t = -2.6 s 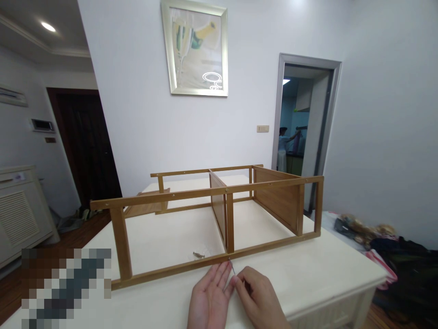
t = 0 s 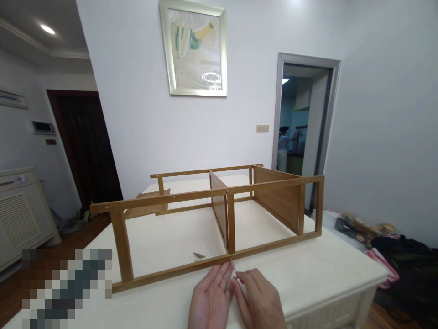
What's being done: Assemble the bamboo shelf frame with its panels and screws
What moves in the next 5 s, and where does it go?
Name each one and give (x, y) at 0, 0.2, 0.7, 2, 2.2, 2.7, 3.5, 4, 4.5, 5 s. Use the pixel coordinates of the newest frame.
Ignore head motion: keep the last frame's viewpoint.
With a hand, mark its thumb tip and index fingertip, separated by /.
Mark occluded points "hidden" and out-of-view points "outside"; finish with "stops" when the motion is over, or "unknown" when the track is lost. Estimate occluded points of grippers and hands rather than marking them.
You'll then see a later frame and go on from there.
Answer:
right hand: (238, 281)/(234, 281) (238, 279)/(235, 282) (240, 277)/(239, 284) (242, 278)/(239, 276) (242, 278)/(238, 276) (242, 279)/(240, 279) (241, 279)/(241, 280) (241, 278)/(241, 285) (241, 278)/(243, 286) (240, 276)/(242, 289)

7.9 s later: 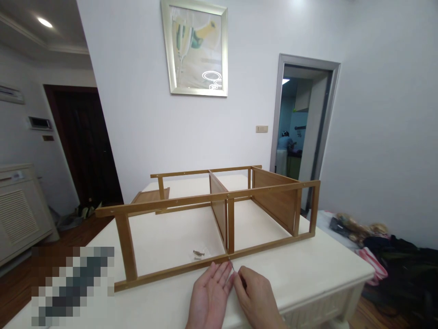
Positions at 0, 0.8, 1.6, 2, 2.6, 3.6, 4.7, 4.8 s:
small metal hex key: (233, 268) (231, 271) (231, 278) (231, 277) (231, 279) (233, 285) (245, 242) (244, 242)
left hand: (218, 261)/(221, 257) (217, 263)/(221, 258) (214, 275)/(221, 267) (216, 274)/(221, 271) (228, 263)/(231, 256) (224, 257)/(229, 265) (227, 229)/(226, 221) (225, 217)/(223, 206)
right hand: (236, 271)/(240, 288) (237, 275)/(238, 286) (237, 283)/(238, 294) (235, 281)/(238, 294) (236, 282)/(237, 292) (242, 292)/(241, 300) (254, 246)/(249, 244) (254, 248)/(249, 247)

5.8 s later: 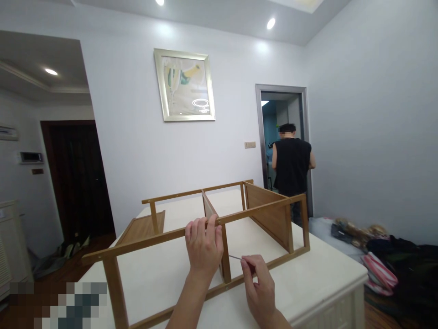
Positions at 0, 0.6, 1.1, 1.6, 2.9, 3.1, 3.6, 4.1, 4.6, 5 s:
small metal hex key: (236, 258) (227, 229) (222, 226) (223, 227) (221, 226) (221, 226) (222, 225) (222, 225) (223, 227) (222, 229)
left hand: (217, 226)/(217, 216) (217, 226)/(216, 218) (215, 224)/(215, 219) (215, 224)/(216, 219) (226, 249)/(228, 253) (227, 249)/(231, 249) (227, 249)/(230, 251) (228, 251)/(228, 258) stops
right hand: (246, 264)/(243, 261) (234, 235)/(230, 230) (230, 237)/(223, 228) (234, 235)/(221, 228) (223, 232)/(221, 232) (224, 240)/(221, 230) (228, 239)/(223, 232) (229, 227)/(227, 224) (232, 238)/(226, 228) (231, 236)/(227, 234)

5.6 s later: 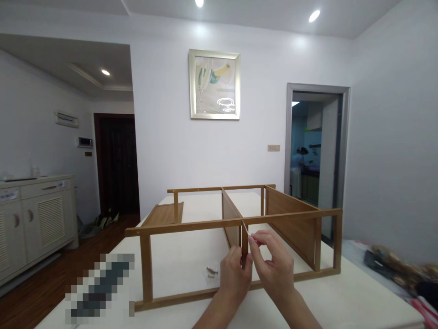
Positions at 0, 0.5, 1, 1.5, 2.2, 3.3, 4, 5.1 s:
right hand: (254, 239)/(252, 242) (253, 238)/(244, 233) (257, 242)/(244, 232) (255, 242)/(246, 233) (250, 232)/(249, 233) (253, 233)/(248, 230) (257, 235)/(248, 226) (256, 235)/(252, 226)

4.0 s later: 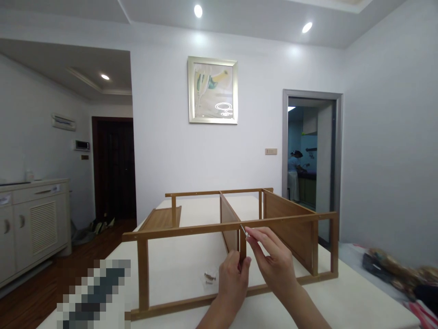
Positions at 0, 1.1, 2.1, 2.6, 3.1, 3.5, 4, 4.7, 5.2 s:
small metal hex key: (244, 230) (245, 230) (247, 231) (246, 231) (246, 231) (246, 232) (265, 255) (228, 301) (224, 311)
left hand: (245, 256)/(242, 267) (245, 256)/(244, 266) (246, 257)/(244, 267) (246, 257)/(244, 267) (246, 257)/(245, 267) (245, 257)/(244, 267) (243, 255)/(247, 256) (219, 301)/(224, 308) (213, 303)/(218, 304)
right hand: (254, 239)/(245, 230) (253, 239)/(249, 230) (255, 238)/(252, 232) (254, 238)/(252, 233) (255, 238)/(252, 234) (257, 246)/(248, 236) (273, 258)/(270, 256) (240, 295)/(234, 300) (224, 275)/(222, 275)

